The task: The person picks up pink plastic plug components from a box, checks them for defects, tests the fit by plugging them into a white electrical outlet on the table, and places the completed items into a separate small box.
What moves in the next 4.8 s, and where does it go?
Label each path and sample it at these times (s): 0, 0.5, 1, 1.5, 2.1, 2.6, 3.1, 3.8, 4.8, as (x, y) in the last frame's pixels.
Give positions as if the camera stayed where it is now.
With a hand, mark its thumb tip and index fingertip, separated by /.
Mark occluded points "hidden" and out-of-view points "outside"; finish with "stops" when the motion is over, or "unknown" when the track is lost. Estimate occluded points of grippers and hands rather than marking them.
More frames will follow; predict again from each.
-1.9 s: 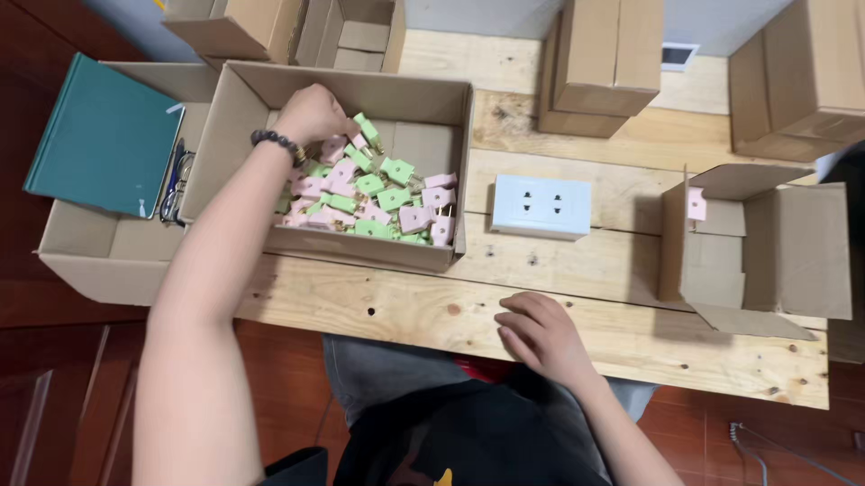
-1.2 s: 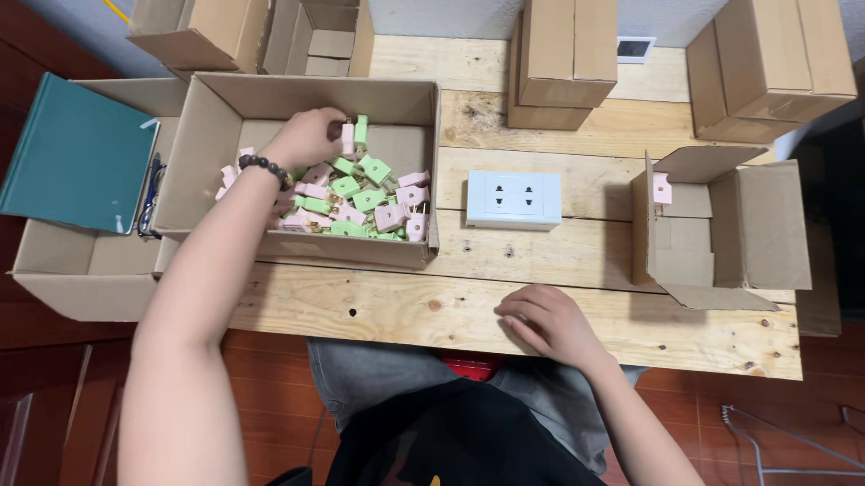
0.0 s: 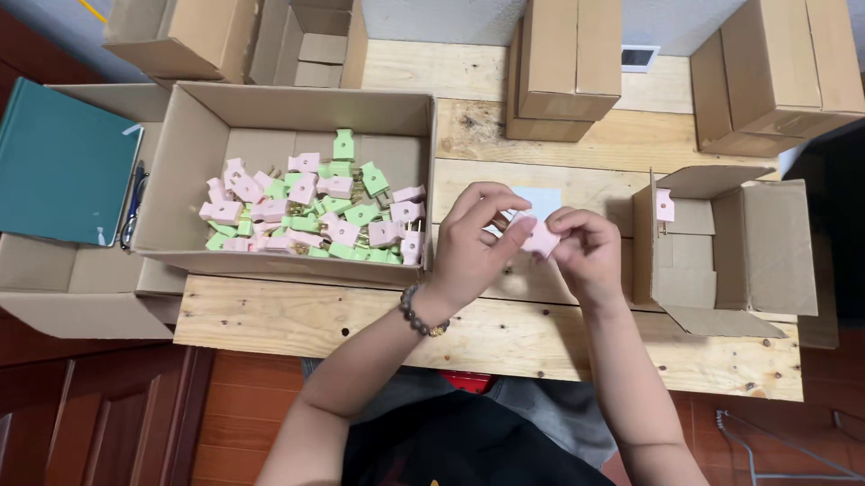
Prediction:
left hand: (524, 219)/(523, 203) (526, 244)/(529, 208) (532, 250)/(525, 210) (526, 245)/(529, 216) (533, 253)/(534, 217) (535, 260)/(523, 241) (537, 270)/(516, 239) (523, 243)/(533, 213) (516, 242)/(526, 215)
right hand: (551, 252)/(554, 230) (562, 243)/(555, 229) (569, 236)/(548, 229) (569, 247)/(531, 217) (559, 246)/(518, 214) (555, 240)/(529, 227) (585, 261)/(545, 239) (562, 271)/(536, 218) (564, 241)/(560, 226)

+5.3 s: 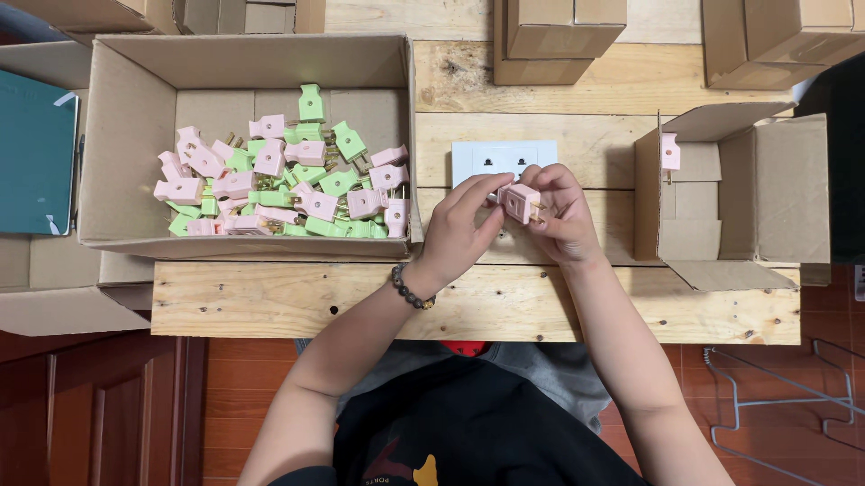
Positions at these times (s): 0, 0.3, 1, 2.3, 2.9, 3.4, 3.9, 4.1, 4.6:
left hand: (500, 205)/(510, 174) (513, 212)/(512, 178) (500, 207)/(513, 192) (508, 214)/(502, 184) (494, 208)/(499, 206) (500, 209)/(499, 187) (502, 207)/(504, 183) stops
right hand: (531, 224)/(542, 182) (560, 212)/(543, 175) (544, 211)/(545, 182) (557, 202)/(536, 183) (527, 209)/(533, 190) (533, 204)/(527, 168) (533, 204)/(540, 150) (533, 209)/(536, 164) (522, 222)/(532, 181)

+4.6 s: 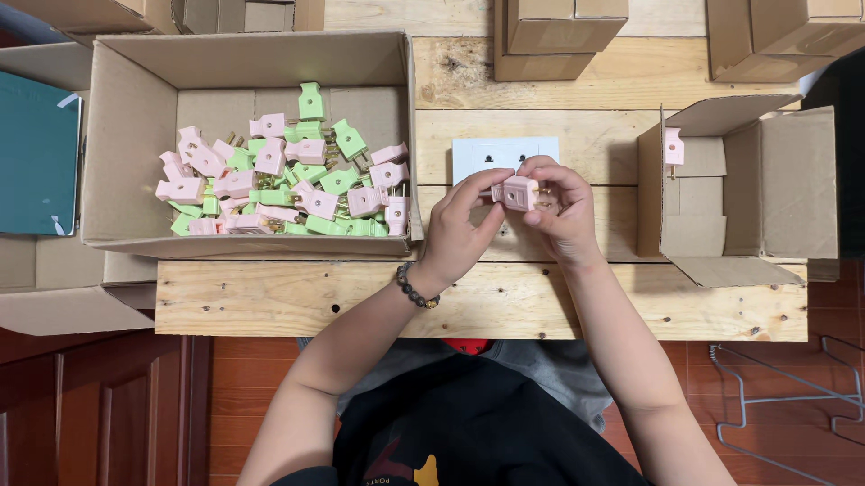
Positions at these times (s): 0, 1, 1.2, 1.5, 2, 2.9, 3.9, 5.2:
pink plastic plug: (516, 193) (529, 192) (525, 187) (518, 185) (507, 213) (514, 150) (495, 151) (496, 272)
left hand: (500, 203)/(507, 172) (514, 210)/(506, 178) (512, 206)/(503, 175) (499, 197)/(501, 178) (517, 219)/(515, 198) (507, 167)/(512, 130) (499, 164)/(489, 128) unknown
right hand: (524, 216)/(535, 175) (546, 200)/(543, 176) (534, 198)/(539, 171) (524, 202)/(537, 166) (510, 218)/(487, 182) (510, 198)/(545, 127) (517, 225)/(530, 186) (449, 317)/(431, 295)

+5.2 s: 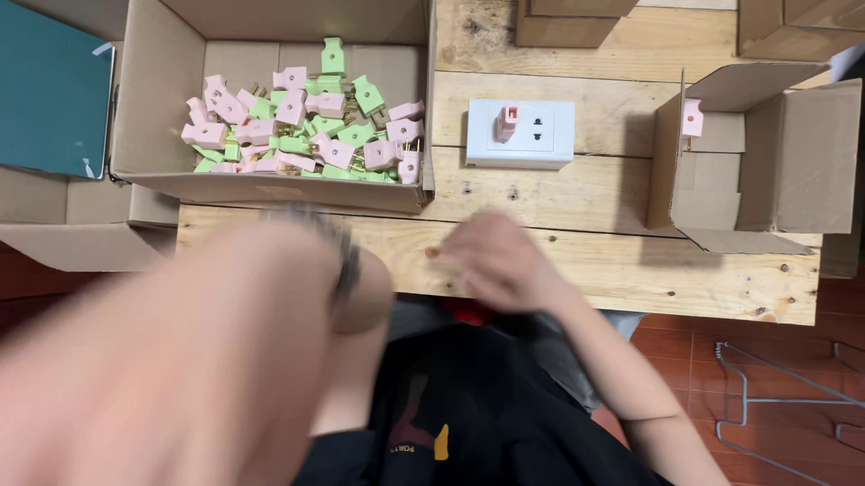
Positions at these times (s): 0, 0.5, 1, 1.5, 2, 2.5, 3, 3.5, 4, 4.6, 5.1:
pink plastic plug: (507, 123) (511, 118) (517, 108) (524, 97) hidden hidden hidden (571, 121) (504, 217) (766, 119) (717, 128)
right hand: (457, 278)/(440, 257) (515, 167)/(551, 99) (513, 170)/(549, 101) (517, 166)/(545, 101) (517, 166)/(549, 102) (520, 170)/(550, 118) (516, 162)/(549, 101) (518, 163)/(549, 106) (508, 235)/(512, 188) (770, 130)/(782, 121) (729, 136)/(726, 131)

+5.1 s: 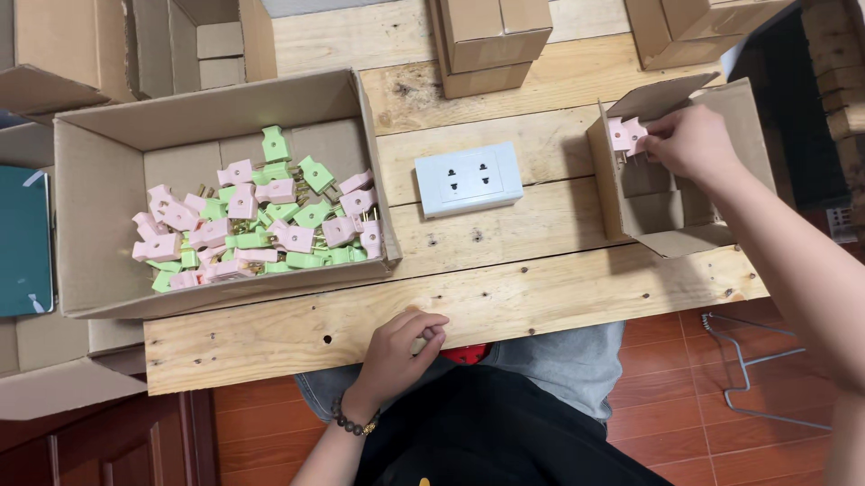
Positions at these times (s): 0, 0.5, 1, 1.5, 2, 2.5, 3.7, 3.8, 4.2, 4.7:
pink plastic plug: (276, 190) (276, 190) (276, 190) (276, 190) (264, 193) (360, 260) (500, 199) (495, 199) stops
left hand: (441, 333)/(447, 323) (440, 333)/(444, 327) (299, 272)/(300, 260) (258, 202)/(253, 194) (253, 203)/(245, 192) (353, 281)/(335, 253) (476, 212)/(475, 186) (473, 212)/(471, 183) (477, 219)/(468, 191) (472, 213)/(468, 185)
right hand: (645, 141)/(642, 135) (644, 137)/(640, 138) (529, 298)/(523, 281) (500, 311)/(494, 300) (498, 309)/(494, 301) (497, 288)/(486, 279) (514, 215)/(527, 177) (507, 216)/(520, 179) (507, 218)/(516, 180) (504, 222)/(515, 182)

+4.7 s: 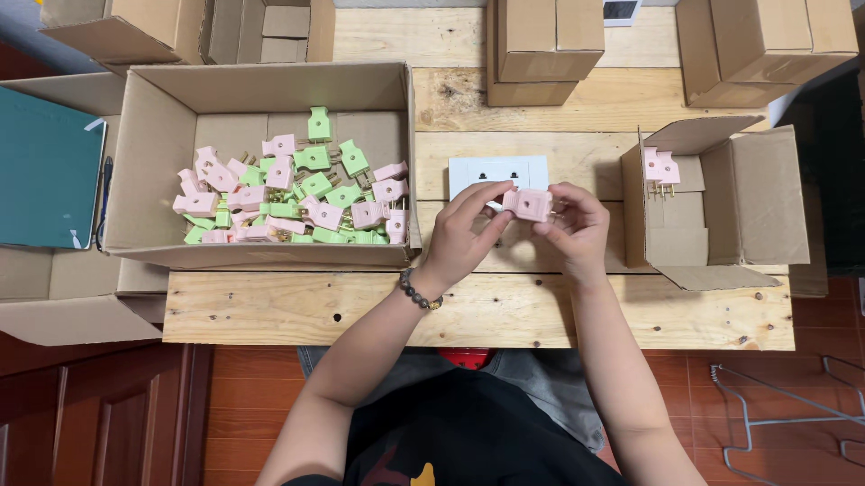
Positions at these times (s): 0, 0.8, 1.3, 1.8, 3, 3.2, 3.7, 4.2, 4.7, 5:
left hand: (508, 211)/(510, 183) (506, 213)/(511, 185) (516, 223)/(514, 191) (503, 215)/(513, 187) (521, 225)/(515, 188) (523, 228)/(519, 194) (516, 218)/(515, 186) (520, 224)/(508, 193) (508, 217)/(510, 191) (501, 216)/(507, 184)
right hand: (536, 227)/(553, 189) (533, 230)/(547, 194) (548, 222)/(552, 190) (524, 233)/(540, 195) (531, 221)/(543, 186) (518, 226)/(527, 189) (524, 230)/(536, 185) (541, 212)/(535, 201) (535, 208)/(540, 181) (523, 218)/(538, 192)

